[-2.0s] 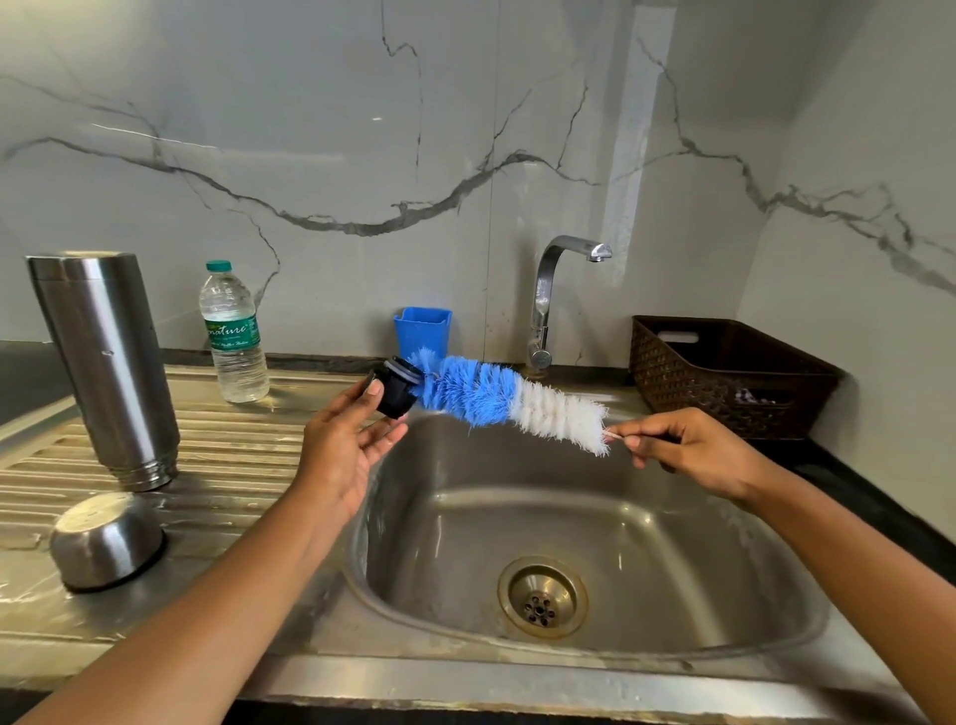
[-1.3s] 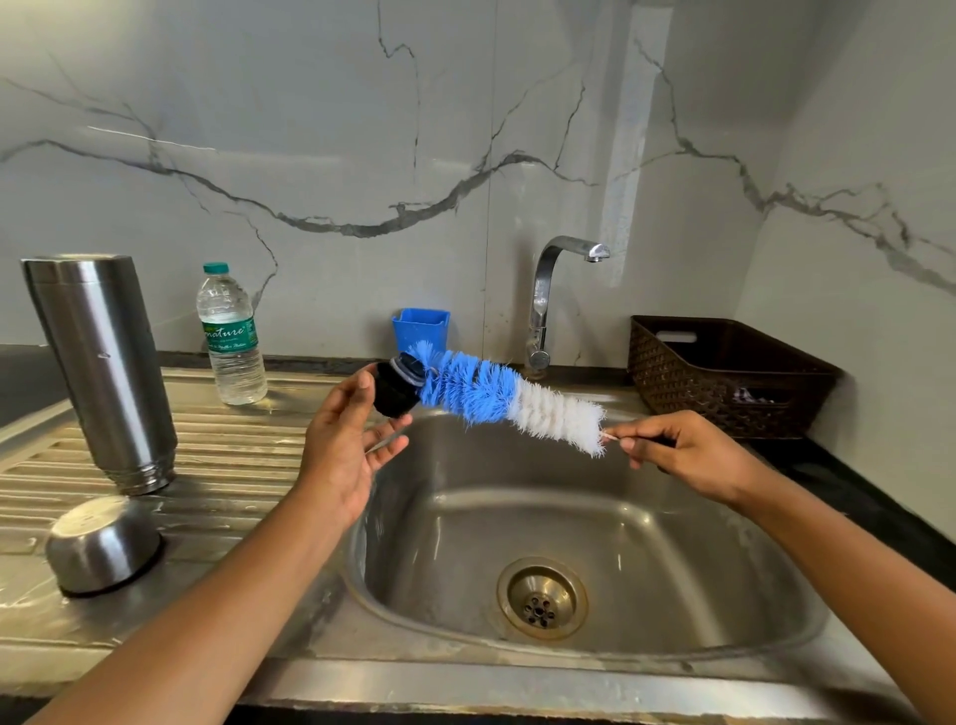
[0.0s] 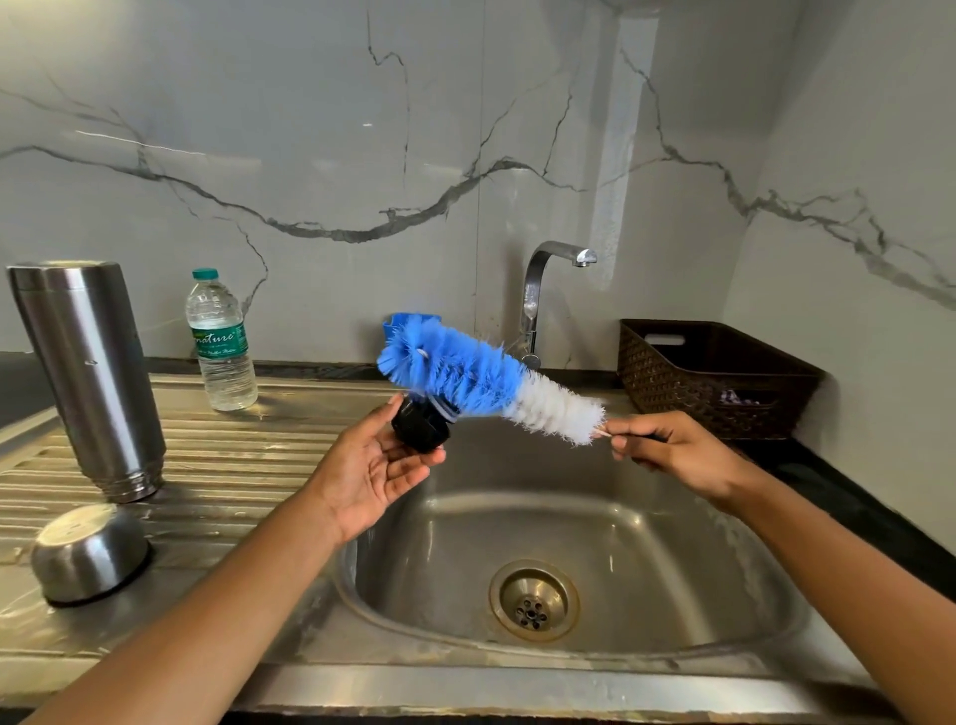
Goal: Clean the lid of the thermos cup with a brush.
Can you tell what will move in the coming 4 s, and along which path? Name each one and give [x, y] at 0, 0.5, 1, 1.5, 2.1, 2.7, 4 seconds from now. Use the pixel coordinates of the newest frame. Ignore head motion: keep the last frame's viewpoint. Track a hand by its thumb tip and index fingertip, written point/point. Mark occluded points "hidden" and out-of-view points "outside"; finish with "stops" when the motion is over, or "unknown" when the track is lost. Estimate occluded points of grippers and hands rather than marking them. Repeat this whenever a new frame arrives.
black thermos stopper lid: [423, 423] [392, 399] [411, 413] [394, 400] [388, 395] [390, 390] [397, 394]
blue and white bottle brush: [554, 408] [579, 392] [553, 407] [554, 406] [552, 404] [577, 402] [586, 396]
left hand: [397, 395]/[435, 420] [369, 388]/[402, 399] [389, 398]/[412, 405] [373, 391]/[397, 396] [366, 386]/[385, 391] [378, 397]/[377, 396] [391, 400]/[385, 390]
right hand: [612, 444]/[593, 432] [640, 426]/[622, 403] [615, 440]/[592, 425] [612, 435]/[591, 421] [614, 434]/[593, 421] [638, 426]/[619, 407] [650, 420]/[629, 405]

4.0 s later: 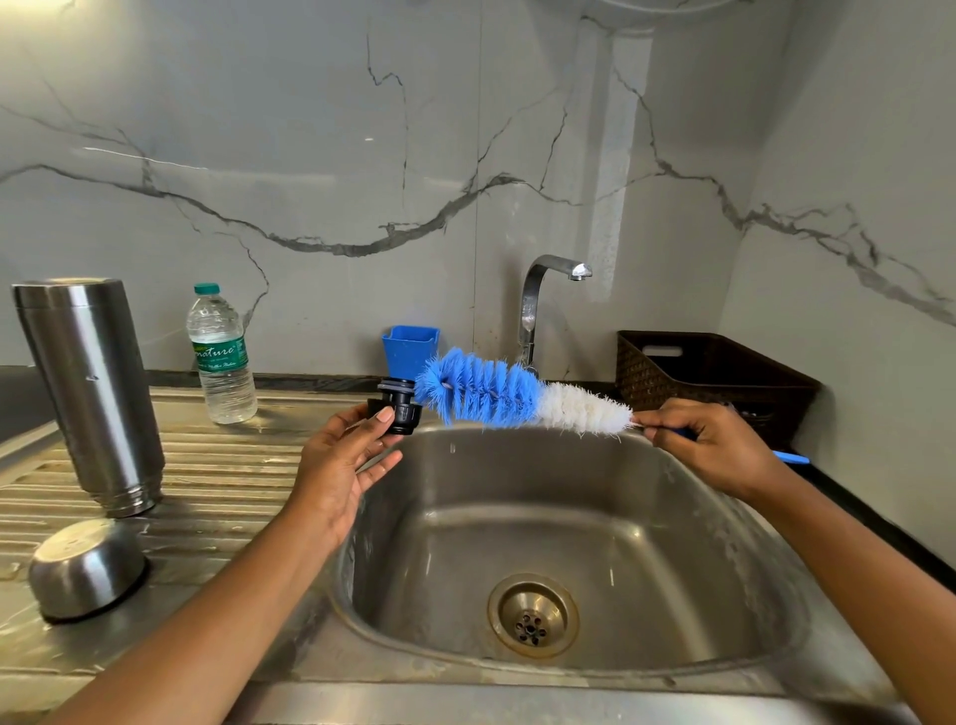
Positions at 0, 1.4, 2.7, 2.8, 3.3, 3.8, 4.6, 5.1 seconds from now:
black thermos stopper lid: [394, 408] [401, 417] [396, 418] [400, 419] [398, 414] [403, 420] [410, 436] [421, 445]
blue and white bottle brush: [583, 410] [576, 427] [574, 426] [576, 425] [577, 427] [581, 424] [587, 429] [597, 422]
left hand: [388, 414]/[382, 405] [384, 418]/[390, 418] [380, 418]/[393, 420] [405, 415]/[400, 418] [396, 422]/[404, 415] [414, 424]/[400, 406] [407, 436]/[417, 432] [417, 452]/[431, 446]
right hand: [647, 433]/[625, 418] [644, 439]/[621, 425] [643, 438]/[617, 422] [646, 437]/[620, 421] [641, 440]/[618, 424] [650, 439]/[625, 422] [657, 438]/[632, 421] [672, 417]/[645, 411]

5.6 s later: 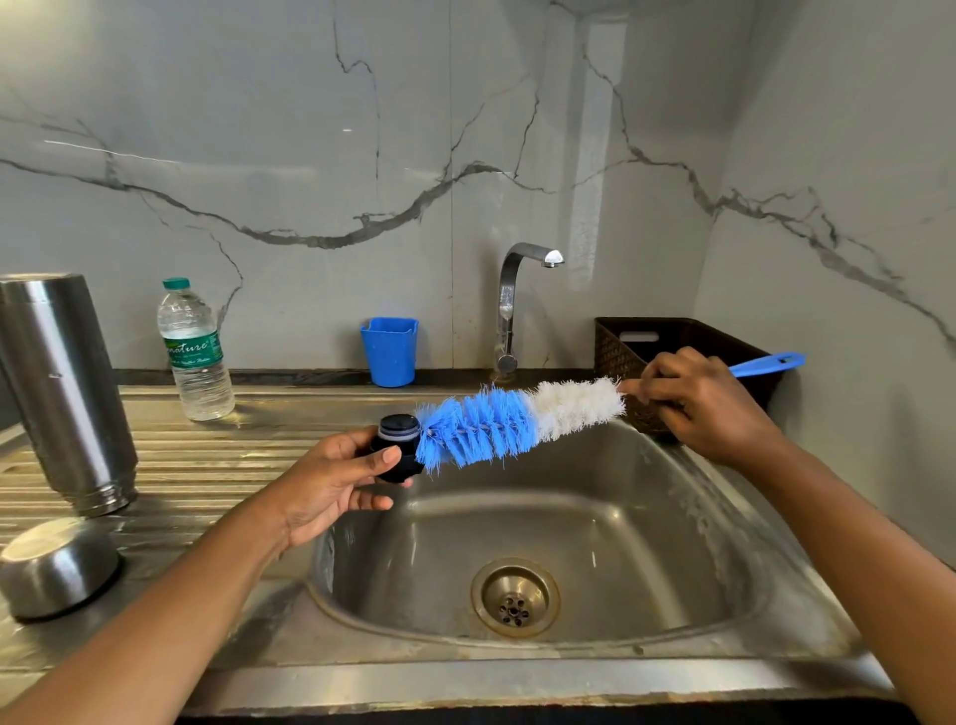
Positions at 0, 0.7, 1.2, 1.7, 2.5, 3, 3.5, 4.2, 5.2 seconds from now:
black thermos stopper lid: [397, 447] [392, 443] [404, 441] [379, 420] [373, 422] [371, 417] [366, 399] [340, 392] [362, 393]
blue and white bottle brush: [577, 407] [552, 398] [551, 401] [554, 385] [528, 401] [519, 405] [545, 406] [515, 407] [516, 414]
left hand: [401, 468]/[416, 436] [394, 448]/[398, 432] [401, 440]/[409, 433] [378, 417]/[375, 408] [378, 427]/[360, 424] [375, 418]/[370, 423] [371, 416]/[363, 416] [359, 413]/[317, 394] [377, 418]/[343, 394]
right hand: [649, 395]/[624, 393] [622, 410]/[599, 397] [620, 414]/[598, 400] [616, 407]/[596, 388] [592, 421]/[571, 402] [583, 424]/[563, 406] [606, 422]/[589, 404] [576, 424]/[560, 411] [568, 439]/[555, 441]

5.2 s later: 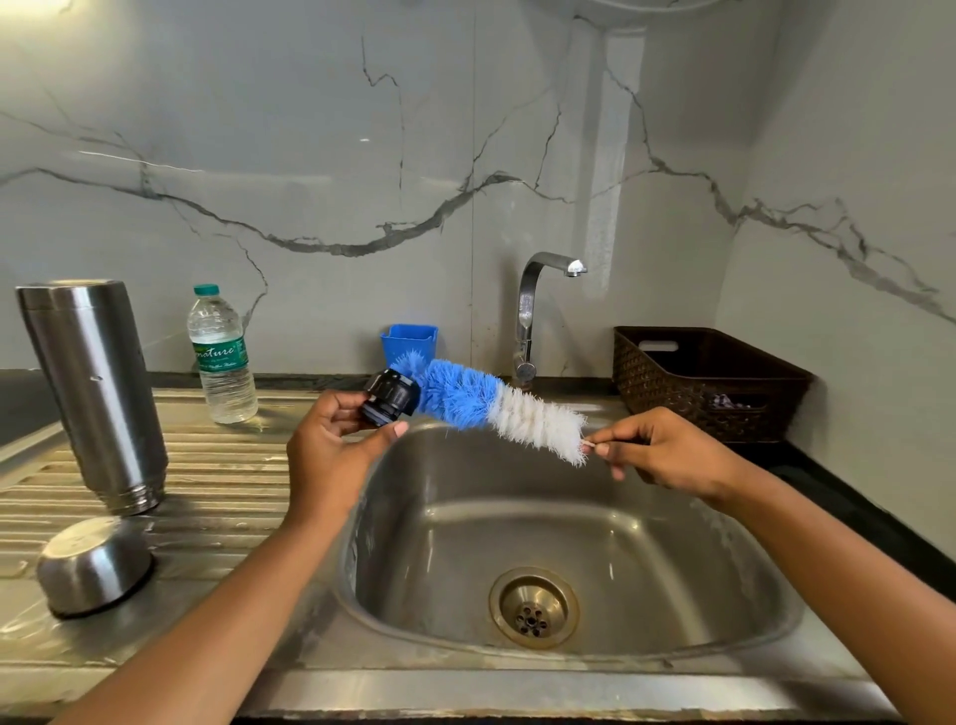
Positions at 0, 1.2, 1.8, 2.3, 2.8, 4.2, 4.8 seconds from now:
black thermos stopper lid: [388, 399] [398, 388] [407, 394] [427, 424] [428, 432] [417, 405] [405, 396]
blue and white bottle brush: [539, 423] [574, 421] [585, 425] [575, 424] [574, 432] [530, 420] [530, 423]
left hand: [402, 424]/[369, 400] [394, 418]/[400, 399] [383, 408]/[403, 402] [404, 409]/[432, 425] [401, 418]/[424, 432] [398, 413]/[400, 411] [385, 413]/[381, 403]
right hand: [593, 448]/[579, 450] [625, 450]/[608, 458] [629, 458]/[622, 464] [632, 465]/[613, 466] [629, 458]/[608, 460] [579, 463]/[560, 458] [576, 465]/[556, 461]

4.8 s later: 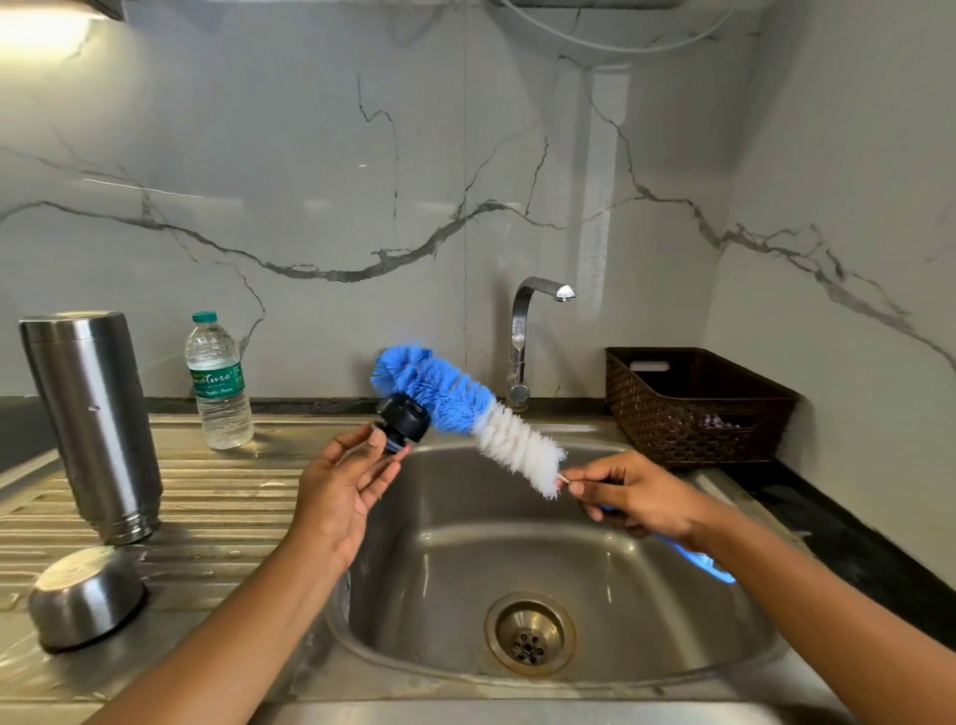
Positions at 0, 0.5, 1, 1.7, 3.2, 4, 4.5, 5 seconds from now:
black thermos stopper lid: [399, 422] [375, 419] [394, 424] [494, 478] [402, 453] [384, 445] [384, 447] [391, 453]
blue and white bottle brush: [521, 447] [508, 453] [505, 441] [544, 376] [489, 325] [427, 298] [438, 302] [485, 323]
left hand: [378, 438]/[375, 429] [359, 436]/[353, 424] [373, 441]/[370, 431] [475, 471]/[475, 474] [416, 463]/[402, 439] [395, 446]/[383, 433] [395, 451]/[382, 439] [401, 453]/[393, 445]
right hand: [567, 488]/[547, 484] [559, 491]/[535, 493] [553, 480]/[532, 481] [527, 453]/[537, 462] [522, 340]/[514, 344] [458, 259]/[451, 253] [470, 259]/[467, 258] [536, 332]/[527, 323]

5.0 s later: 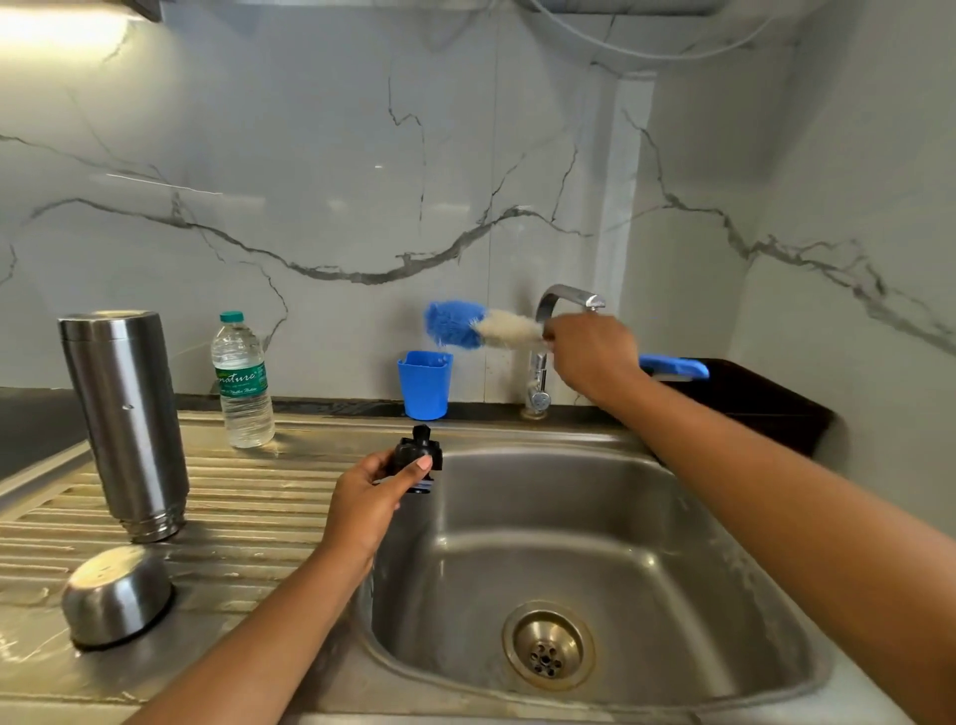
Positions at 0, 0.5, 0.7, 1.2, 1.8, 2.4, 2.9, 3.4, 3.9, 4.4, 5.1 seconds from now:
black thermos stopper lid: [417, 460] [429, 473] [427, 474] [424, 476] [437, 481] [445, 484] [442, 485] [439, 479] [436, 477] [417, 472] [426, 476]
blue and white bottle brush: [512, 330] [576, 463] [574, 459] [572, 468] [563, 483] [562, 483] [553, 480] [558, 478] [583, 458] [578, 476] [560, 471]
left hand: [427, 461]/[418, 452] [443, 473]/[432, 462] [441, 483]/[426, 459] [441, 481]/[425, 459] [453, 488]/[436, 467] [464, 492]/[443, 470] [459, 490]/[443, 471] [457, 480]/[441, 463] [451, 482]/[439, 466] [436, 477]/[417, 462] [446, 483]/[423, 458]
right hand: [564, 341]/[554, 332] [641, 486]/[616, 468] [639, 480]/[615, 460] [637, 495]/[613, 476] [625, 510]/[601, 489] [619, 512]/[601, 494] [614, 511]/[592, 488] [618, 503]/[597, 486] [645, 481]/[624, 464] [650, 500]/[626, 487] [631, 502]/[606, 484]

